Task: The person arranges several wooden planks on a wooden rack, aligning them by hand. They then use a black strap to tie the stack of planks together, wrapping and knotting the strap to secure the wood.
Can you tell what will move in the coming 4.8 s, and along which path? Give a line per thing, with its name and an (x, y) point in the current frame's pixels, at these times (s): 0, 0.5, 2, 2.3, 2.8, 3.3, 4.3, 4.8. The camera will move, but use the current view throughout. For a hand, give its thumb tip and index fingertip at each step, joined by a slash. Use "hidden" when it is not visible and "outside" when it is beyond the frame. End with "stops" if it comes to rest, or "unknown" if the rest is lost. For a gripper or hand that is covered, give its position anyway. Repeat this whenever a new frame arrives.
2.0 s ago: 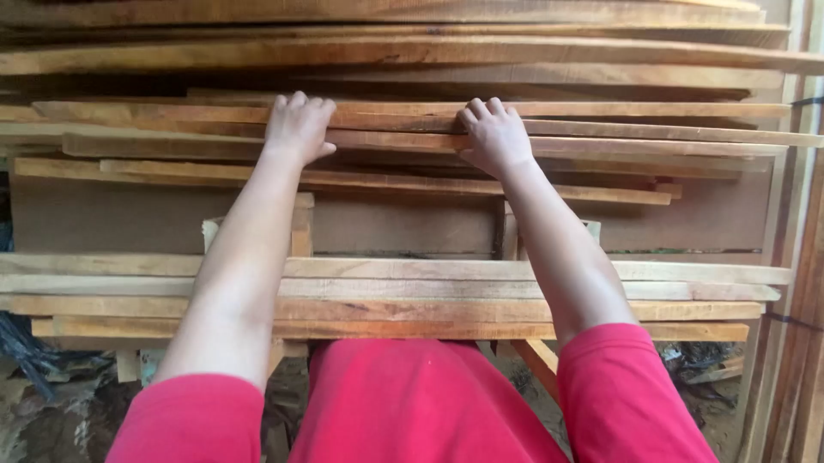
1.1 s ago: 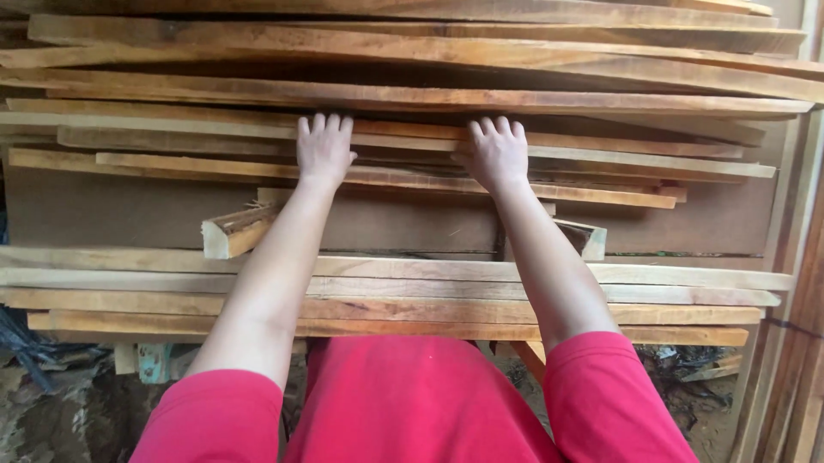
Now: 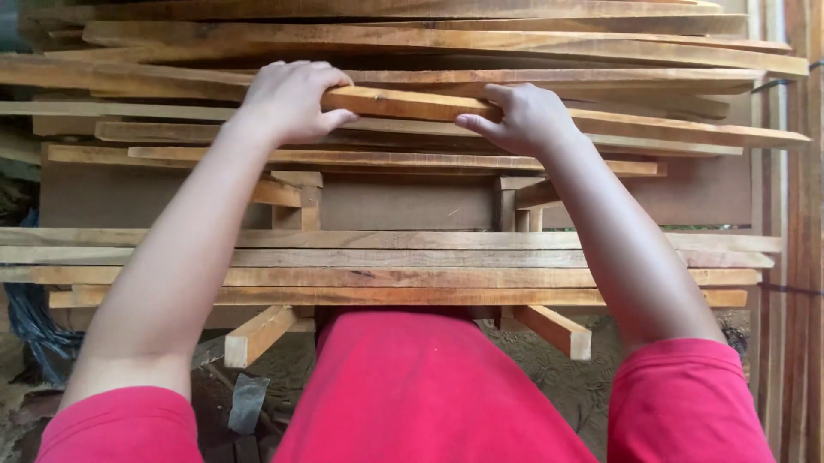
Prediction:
long orange-brown wooden plank: (406, 104) (406, 217) (406, 218) (403, 219) (397, 248) (395, 259) (401, 262) (402, 254)
left hand: (354, 116)/(342, 87) (349, 223)/(356, 202) (386, 211)/(364, 227) (379, 222)/(360, 213) (373, 247)/(359, 232) (376, 261)/(363, 242) (382, 265)/(378, 250) (381, 261)/(379, 242)
right hand: (458, 119)/(497, 117) (460, 227)/(483, 209) (439, 214)/(452, 219) (443, 223)/(459, 215) (440, 248)/(457, 240) (443, 262)/(448, 245) (433, 269)/(438, 250) (433, 263)/(434, 243)

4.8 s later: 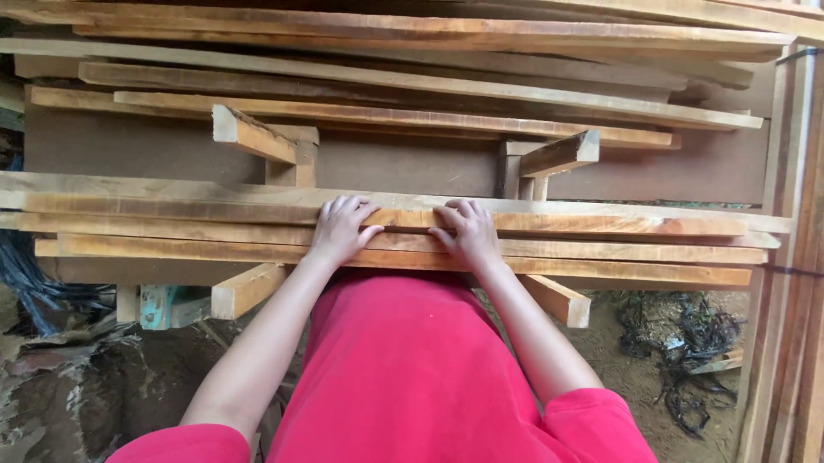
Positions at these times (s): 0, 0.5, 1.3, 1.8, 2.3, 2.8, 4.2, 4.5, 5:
long orange-brown wooden plank: (402, 219) (402, 224) (402, 224) (399, 256) stops
long pale wooden plank: (380, 75) (380, 75) (380, 75) (380, 75) (380, 75) (391, 79) (391, 172) (383, 181) (387, 185)
left hand: (380, 228)/(378, 208) (383, 234)/(375, 212) (385, 238)/(376, 211) (380, 266)/(373, 246) (373, 127)/(366, 115) (328, 90)/(326, 79) (358, 184)/(353, 165) (359, 183)/(355, 168) (362, 191)/(346, 181)
right hand: (434, 230)/(435, 209) (432, 229)/(432, 217) (425, 237)/(430, 215) (424, 265)/(430, 246) (432, 138)/(450, 123) (449, 106)/(457, 89) (454, 186)/(467, 173) (443, 194)/(455, 184) (435, 195)/(461, 186)

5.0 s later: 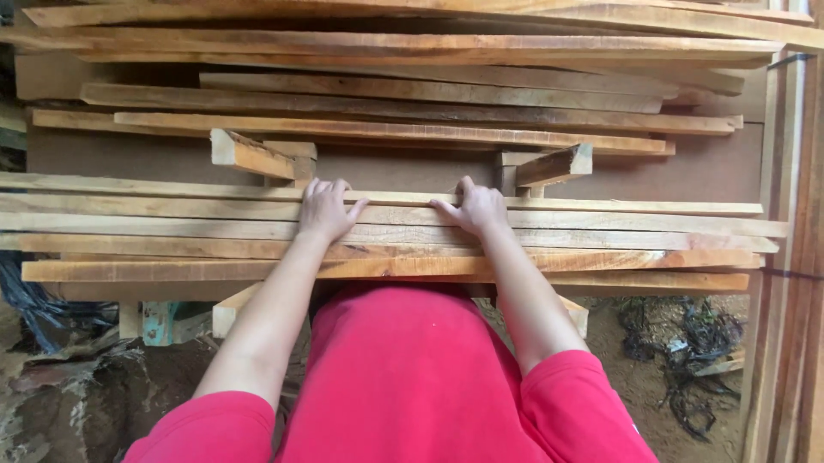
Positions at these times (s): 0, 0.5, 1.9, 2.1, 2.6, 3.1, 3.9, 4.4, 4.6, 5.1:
long pale wooden plank: (386, 198) (397, 210) (401, 228) stops
left hand: (363, 203)/(346, 193) (363, 222)/(358, 200) (367, 239)/(363, 222) (377, 241)/(363, 223) (379, 243)/(378, 223) (381, 239)/(375, 221) (384, 236)/(382, 219) stops
right hand: (433, 205)/(460, 195) (441, 225)/(457, 204) (442, 241)/(453, 225) (436, 243)/(454, 226) (434, 244)/(443, 224) (433, 241)/(441, 224) (438, 242)/(436, 225) (428, 239)/(431, 222) stops

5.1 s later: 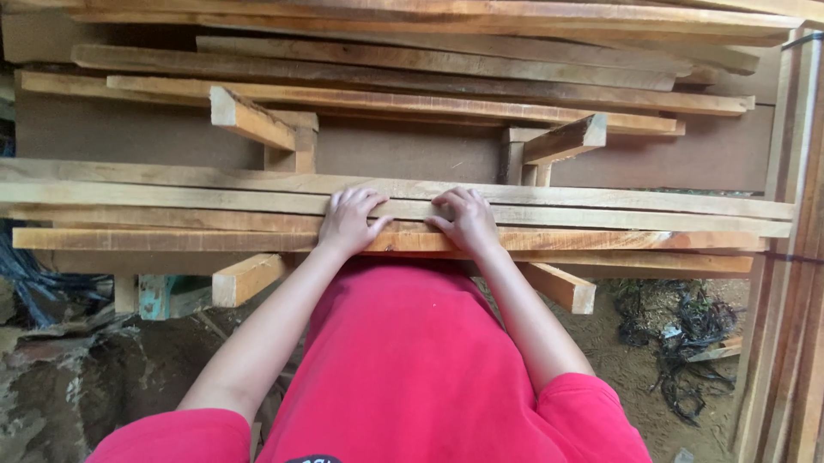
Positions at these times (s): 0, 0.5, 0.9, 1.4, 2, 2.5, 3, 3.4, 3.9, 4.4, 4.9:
long orange-brown wooden plank: (397, 242) (397, 242) (394, 242) (396, 191) (400, 194) (394, 188) (395, 188) (395, 187) (396, 188) (381, 180) (376, 185)
left hand: (389, 218)/(386, 200) (386, 220)/(383, 205) (384, 271)/(385, 222) (375, 203)/(378, 181) (387, 209)/(375, 184) (401, 214)/(380, 174) (399, 208)/(382, 174) (398, 206)/(383, 173) (401, 216)/(389, 174) (386, 251)/(404, 203) (389, 257)/(404, 206)
right hand: (432, 222)/(435, 205) (430, 220)/(436, 210) (430, 268)/(435, 228) (442, 211)/(439, 185) (425, 207)/(432, 186) (411, 194)/(438, 191) (413, 203)/(421, 178) (411, 201)/(422, 178) (410, 197)/(421, 181) (414, 194)/(422, 179) (406, 201)/(413, 190)

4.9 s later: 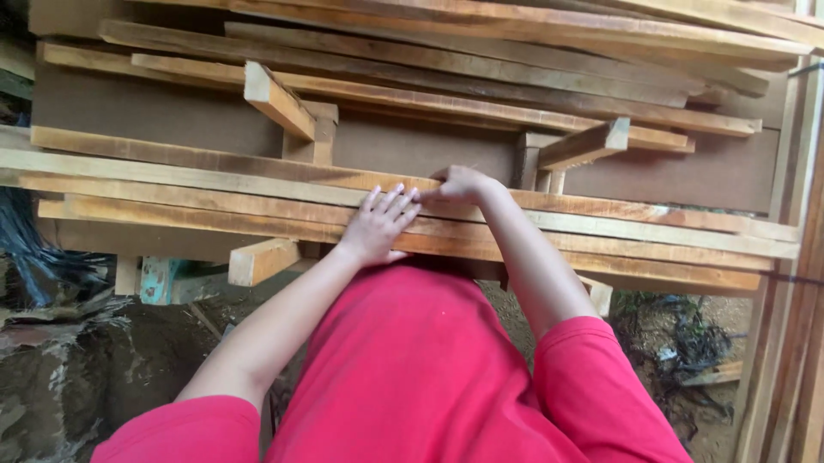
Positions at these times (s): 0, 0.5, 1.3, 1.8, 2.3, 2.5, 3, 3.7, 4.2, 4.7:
long orange-brown wooden plank: (393, 184) (387, 182) (384, 182) (384, 182) (374, 177) (381, 179) (386, 181) (392, 184) (400, 187) (400, 187)
left hand: (400, 255)/(419, 205) (398, 251)/(414, 202) (400, 254)/(412, 188) (403, 252)/(412, 192) (402, 251)/(412, 193) (402, 249)/(409, 194) (399, 252)/(410, 198) (400, 256)/(415, 193) (390, 226)/(389, 217) (345, 221)/(362, 250)
right hand: (423, 199)/(429, 190) (419, 199)/(423, 182) (411, 199)/(424, 195) (416, 201)/(425, 181) (410, 201)/(406, 168) (413, 204)/(422, 172) (418, 192)/(434, 188) (426, 197)/(436, 191) (486, 214)/(469, 223) (514, 232)/(489, 249)

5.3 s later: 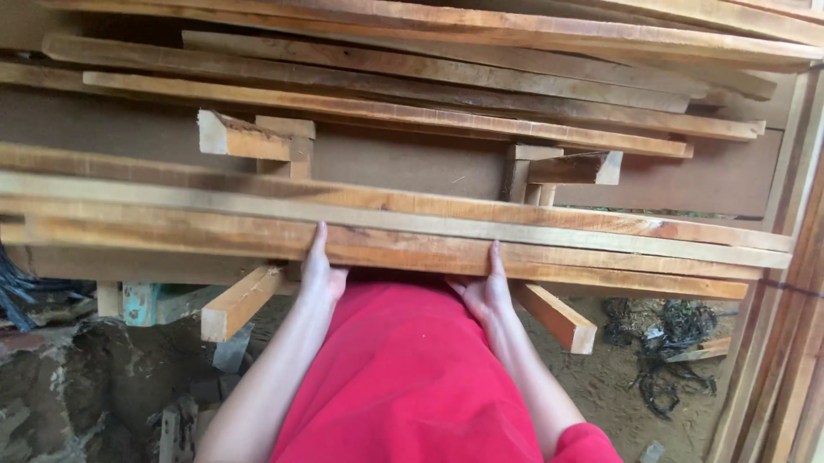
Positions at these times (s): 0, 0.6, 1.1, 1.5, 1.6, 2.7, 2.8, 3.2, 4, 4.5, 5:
long orange-brown wooden plank: (386, 201) (401, 181) (397, 167) (395, 169) stops
long pale wooden plank: (393, 221) (407, 201) (408, 188) (405, 189) (401, 194) stops
stack of wooden planks: (399, 247) (410, 224) (407, 213) (405, 214) (399, 222) stops
left hand: (325, 220)/(322, 232) (328, 199)/(323, 224) (388, 246)/(384, 246) (416, 242)/(390, 187) (415, 239)/(390, 186) (418, 233)/(403, 189) (438, 223)/(423, 204) (669, 253)/(656, 217) (670, 275)/(695, 211) (661, 281)/(683, 214) (659, 279)/(689, 219)
right hand: (498, 237)/(479, 253) (506, 212)/(485, 226) (500, 210)/(488, 231) (466, 239)/(530, 253) (431, 244)/(500, 230) (522, 227)/(534, 195) (572, 228)/(577, 198) (722, 252)/(741, 218) (786, 244)/(768, 238) (733, 243)/(709, 245) (745, 251)/(740, 251)

